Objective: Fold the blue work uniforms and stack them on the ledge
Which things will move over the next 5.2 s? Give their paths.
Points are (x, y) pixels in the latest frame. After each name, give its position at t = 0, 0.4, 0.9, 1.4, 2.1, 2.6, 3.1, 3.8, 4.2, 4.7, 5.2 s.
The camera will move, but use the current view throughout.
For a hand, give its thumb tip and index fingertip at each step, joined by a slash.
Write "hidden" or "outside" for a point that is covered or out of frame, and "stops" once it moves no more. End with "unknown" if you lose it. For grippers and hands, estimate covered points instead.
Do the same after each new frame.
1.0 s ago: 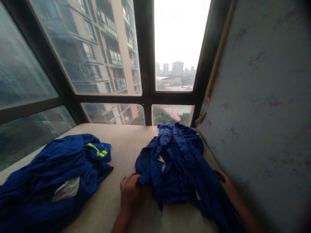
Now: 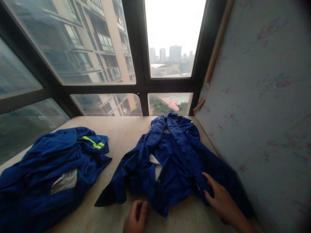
left hand: (150, 203)/(148, 203) (128, 192)/(126, 186) (171, 195)/(178, 183) (166, 205)/(172, 200) (165, 197)/(169, 192) (163, 196)/(168, 190) (167, 200)/(172, 196) (166, 199)/(170, 195) (168, 200)/(174, 198) (169, 203)/(176, 201) (170, 202)/(176, 200)
right hand: (206, 190)/(201, 174) (219, 178)/(217, 168) (184, 180)/(180, 174) (185, 190)/(178, 184) (181, 210)/(175, 204) (178, 209)/(175, 208) (179, 213)/(174, 210) (178, 212)/(175, 213) (182, 213)/(179, 213) stops

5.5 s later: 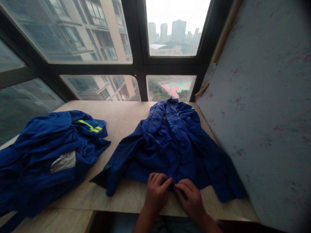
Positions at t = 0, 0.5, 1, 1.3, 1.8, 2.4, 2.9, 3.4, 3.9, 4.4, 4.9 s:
left hand: (167, 182)/(173, 180) (167, 185)/(173, 184) (169, 189)/(174, 194) (171, 180)/(171, 189) (173, 180)/(171, 189) (175, 183)/(173, 192) (175, 183)/(173, 187) (173, 184)/(170, 188) (173, 183)/(170, 189) (174, 185)/(169, 189) (171, 185)/(167, 190)
right hand: (178, 188)/(175, 188) (178, 187)/(175, 187) (179, 189)/(175, 189) (179, 189)/(175, 189) (177, 190)/(173, 189) (178, 195)/(174, 193) (179, 195)/(174, 192) (178, 194)/(174, 191) (179, 194)/(175, 188) (178, 193)/(174, 188) (176, 193)/(172, 192)

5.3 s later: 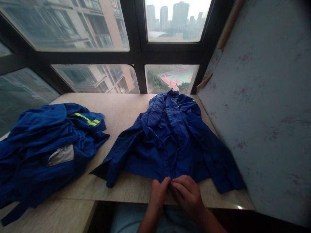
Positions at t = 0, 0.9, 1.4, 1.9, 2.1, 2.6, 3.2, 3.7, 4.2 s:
blue work jacket with reflective stripes: (172, 138) (171, 143) (170, 145) (170, 145) (170, 145) (171, 153) (170, 154) (171, 153) (168, 157)
left hand: (170, 176)/(168, 183) (178, 193)/(173, 194) (174, 192)/(171, 194) (173, 193)/(172, 192) (172, 194)/(171, 191) unknown
right hand: (175, 186)/(171, 185) (180, 168)/(176, 169) (178, 165)/(175, 165) (179, 165)/(175, 165) (178, 165)/(174, 166) (182, 143)/(179, 143) (179, 140)/(176, 140) (177, 142)/(174, 143) (173, 135)/(171, 135)

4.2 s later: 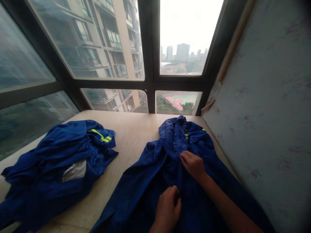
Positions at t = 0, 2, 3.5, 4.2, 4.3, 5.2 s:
blue work jacket with reflective stripes: (177, 181) (179, 172) (168, 174) (168, 160) (168, 163) (167, 157)
left hand: (176, 202)/(180, 201) (163, 182)/(165, 178) (126, 139)/(126, 139) (147, 119)/(146, 119) (146, 122)/(145, 121) (144, 114)/(144, 114)
right hand: (182, 156)/(180, 157) (192, 125)/(190, 121) (197, 129)/(196, 129) (187, 116)/(185, 114) unknown

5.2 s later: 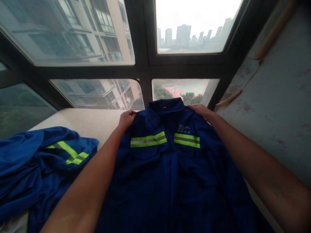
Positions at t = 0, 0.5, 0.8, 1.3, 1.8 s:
blue work jacket with reflective stripes: (171, 181) (165, 183) (166, 184) (171, 181) (170, 178)
left hand: (136, 115)/(137, 114) (143, 133)/(144, 127) (143, 153)/(140, 142) stops
right hand: (188, 106)/(187, 110) (179, 120)/(177, 115) (185, 150)/(185, 140) (177, 124)/(175, 119) (167, 125)/(163, 121)

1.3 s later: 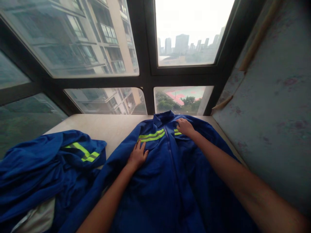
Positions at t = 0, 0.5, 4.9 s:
left hand: (147, 149)/(145, 142) (147, 150)/(145, 143) outside
right hand: (178, 126)/(176, 121) (168, 127)/(165, 123) outside/(256, 231)

